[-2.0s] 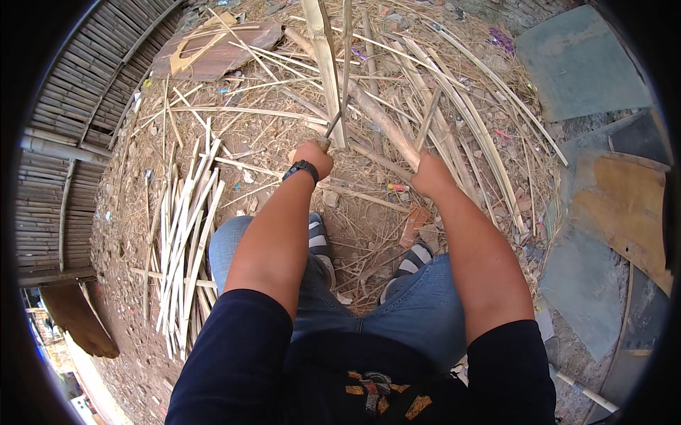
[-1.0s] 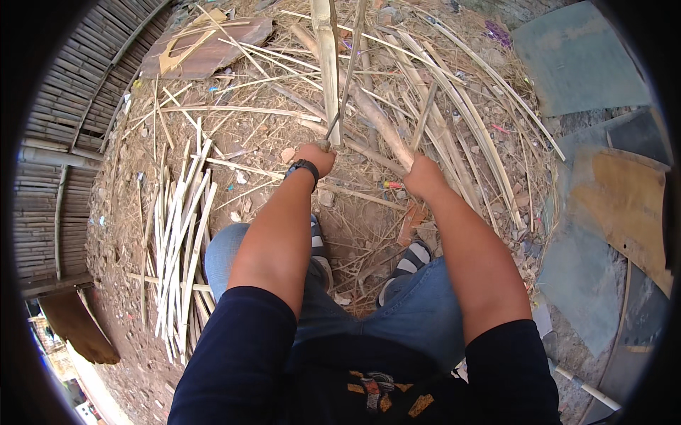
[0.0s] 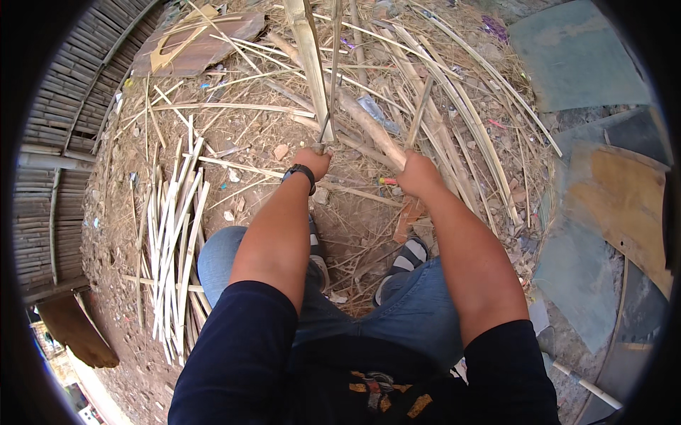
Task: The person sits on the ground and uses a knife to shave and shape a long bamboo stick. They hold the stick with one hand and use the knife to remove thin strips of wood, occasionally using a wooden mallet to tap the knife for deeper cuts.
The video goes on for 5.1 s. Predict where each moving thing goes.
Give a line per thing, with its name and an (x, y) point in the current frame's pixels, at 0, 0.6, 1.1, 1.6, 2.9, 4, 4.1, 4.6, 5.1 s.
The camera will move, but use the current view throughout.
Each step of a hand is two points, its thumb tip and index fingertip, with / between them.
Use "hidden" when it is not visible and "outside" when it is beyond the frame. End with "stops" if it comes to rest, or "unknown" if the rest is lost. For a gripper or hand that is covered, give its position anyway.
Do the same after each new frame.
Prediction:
long machete knife: (326, 123) (328, 116) (327, 123) (326, 140) (327, 130) (327, 136) (327, 137) (325, 145) (321, 155)
round wooden club: (351, 106) (380, 81) (389, 76) (355, 113) (421, 75) (384, 141) (385, 143) (402, 111) (379, 158)
wide bamboo slat: (310, 53) (307, 59) (298, 60) (296, 59) (280, 56) (274, 54) (263, 52) (238, 52) (231, 47)
thin bamboo strip: (335, 51) (331, 56) (324, 57) (325, 57) (311, 60) (306, 58) (295, 55) (279, 57) (269, 49)
left hand: (333, 153)/(316, 160) (334, 152)/(316, 159) (332, 158)/(319, 163) (334, 161)/(320, 166) (331, 165)/(320, 173) (334, 166)/(324, 178) (333, 167)/(324, 178) (326, 179)/(313, 182) (327, 181)/(315, 186)
right hand: (403, 176)/(408, 161) (430, 153)/(433, 136) (435, 149)/(437, 136) (426, 175)/(426, 163) (436, 147)/(442, 131) (455, 214)/(458, 201) (453, 214)/(457, 202) (458, 225)/(462, 211) (456, 247)/(458, 230)

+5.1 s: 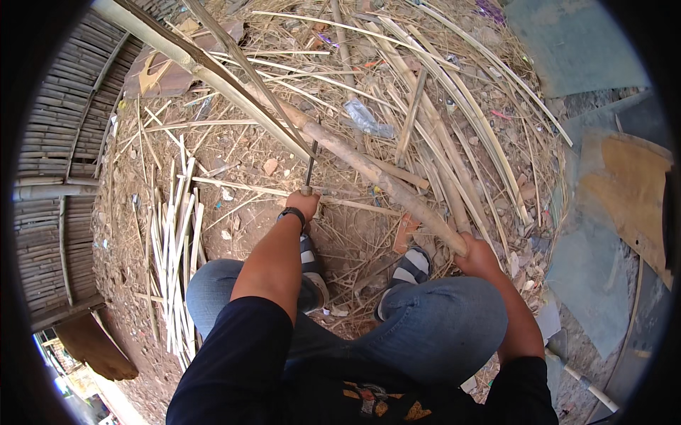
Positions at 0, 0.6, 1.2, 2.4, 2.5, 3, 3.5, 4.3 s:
long machete knife: (311, 166) (311, 159) (314, 163) (316, 164) (315, 159) (319, 164) (322, 174) (329, 172)
round wooden club: (367, 168) (383, 193) (390, 199) (382, 184) (386, 159) (508, 154) (496, 161) (496, 161)
wide bamboo slat: (202, 66) (218, 58) (242, 68) (233, 64) (231, 66) (228, 56) (254, 45) (216, 58)
thin bamboo strip: (243, 62) (256, 56) (275, 68) (267, 68) (263, 71) (262, 53) (289, 39) (249, 46)
left hand: (319, 193)/(308, 198) (318, 191)/(309, 197) (319, 191)/(311, 199) (320, 193)/(313, 203) (320, 192)/(313, 202) (330, 187)/(323, 202) (334, 184)/(335, 196) (336, 179)/(336, 189)
right hand: (457, 257)/(460, 238) (451, 263)/(452, 247) (455, 269)/(457, 255) (452, 267)/(455, 255) (456, 262)/(460, 250) (505, 234)/(515, 229) (405, 196)/(412, 189) (333, 209)/(348, 193)

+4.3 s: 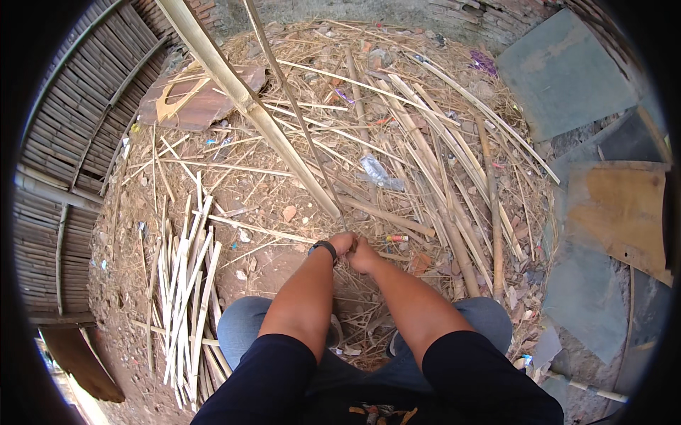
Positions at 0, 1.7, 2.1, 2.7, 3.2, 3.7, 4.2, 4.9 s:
long machete knife: (344, 221) (352, 234) (344, 200) (341, 184) (320, 139) (359, 156) (355, 140) (408, 141)
wide bamboo slat: (245, 101) (236, 152) (235, 149) (176, 164) (111, 222) (133, 235) (143, 217) (152, 210)
thin bamboo strip: (292, 98) (381, 164) (381, 164) (381, 164) hidden hidden hidden hidden
left hand: (351, 227)/(349, 237) (167, 122)/(225, 120) (167, 126)/(224, 120) (93, 152)/(156, 127) unknown
right hand: (347, 255)/(360, 240) (361, 261)/(367, 257) (352, 242)/(361, 231) (346, 230)/(353, 222) (355, 213)/(370, 192) (404, 212)/(414, 196) (382, 213)/(395, 192) (413, 191)/(426, 179)

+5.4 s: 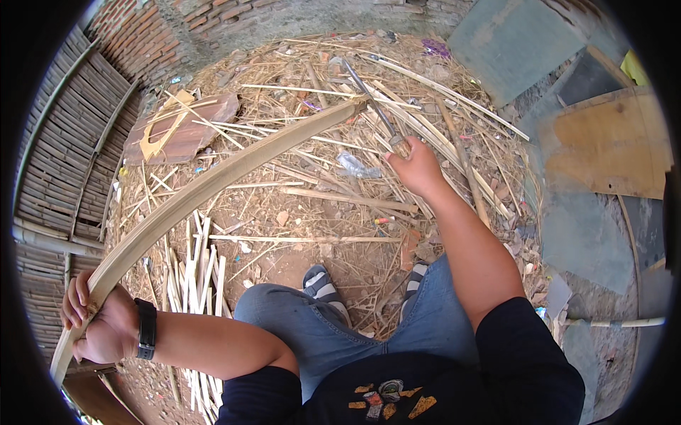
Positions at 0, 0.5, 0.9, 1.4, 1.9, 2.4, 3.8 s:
long machete knife: (376, 107) (413, 101) (379, 155) (365, 149) (298, 134) (299, 141) (344, 101)
wide bamboo slat: (183, 204) (191, 196) (173, 205) (162, 208) (181, 199) (175, 201) (192, 183)
left hand: (66, 345)/(73, 326) (64, 345)/(74, 327) (72, 349)/(72, 304) (77, 357)/(72, 302) (65, 347)/(70, 310) (69, 355)/(71, 321) (74, 306)/(80, 283)
right hand: (390, 156)/(405, 142) (414, 146)/(426, 139) (416, 182)/(423, 162) (419, 181)/(423, 157) (358, 183)/(364, 158) (353, 181)/(360, 164) (389, 154)/(396, 134)

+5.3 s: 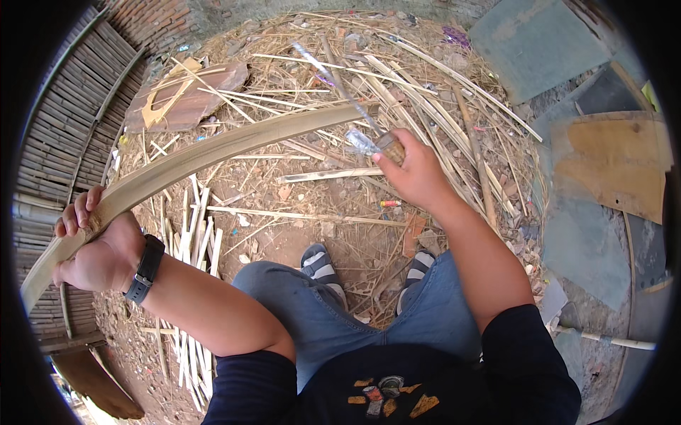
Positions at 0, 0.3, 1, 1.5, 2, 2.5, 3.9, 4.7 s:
long machete knife: (347, 98) (338, 106) (383, 77) (364, 90) (349, 105) (326, 124) (227, 187) (276, 170)
wide bamboo slat: (170, 170) (176, 160) (192, 142) (232, 109) (232, 103) (190, 115) (172, 181) (174, 175)
left hand: (54, 273)/(66, 232) (56, 257)/(73, 219) (98, 173)/(157, 123) (198, 113)/(244, 101) (215, 114)/(254, 102) (96, 29)/(110, 32) unknown
right hand: (379, 159)/(388, 140) (376, 166)/(384, 147) (390, 142)/(396, 134) (386, 151)/(396, 138) (381, 166)/(388, 149) (362, 180)/(370, 154) (276, 244)/(280, 226) (302, 224)/(305, 210)

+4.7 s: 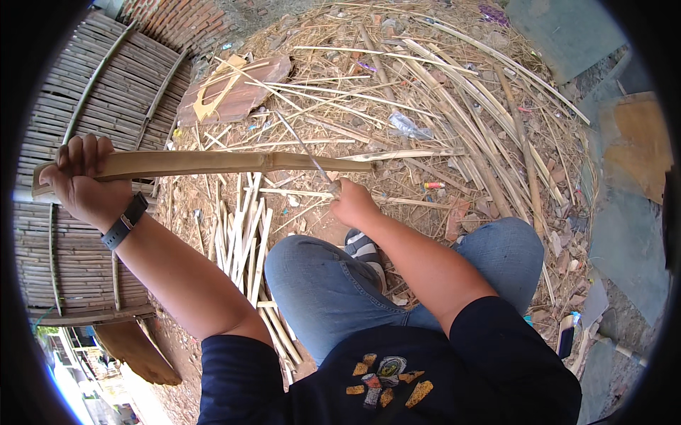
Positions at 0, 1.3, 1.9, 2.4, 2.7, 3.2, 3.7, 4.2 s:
long machete knife: (309, 155) (291, 164) (282, 165) (316, 173) (311, 178) (307, 178) (322, 181) (339, 183)
wide bamboo slat: (208, 163) (220, 173) (221, 175) (222, 179) (222, 180) (223, 180) (224, 182) (225, 188)
left hand: (42, 167)/(68, 162) (54, 178)/(69, 185) (57, 179)/(69, 190) (63, 191)/(72, 198) (57, 194)/(69, 200) (54, 197)/(71, 205) (57, 211)/(76, 210) (68, 216)/(82, 220)
right hand: (334, 203)/(338, 191) (319, 211)/(324, 201) (315, 213)/(318, 201) (338, 216)/(344, 207) (344, 215)/(347, 202) (343, 216)/(345, 202) (353, 219)/(358, 206) (364, 221)/(368, 209)

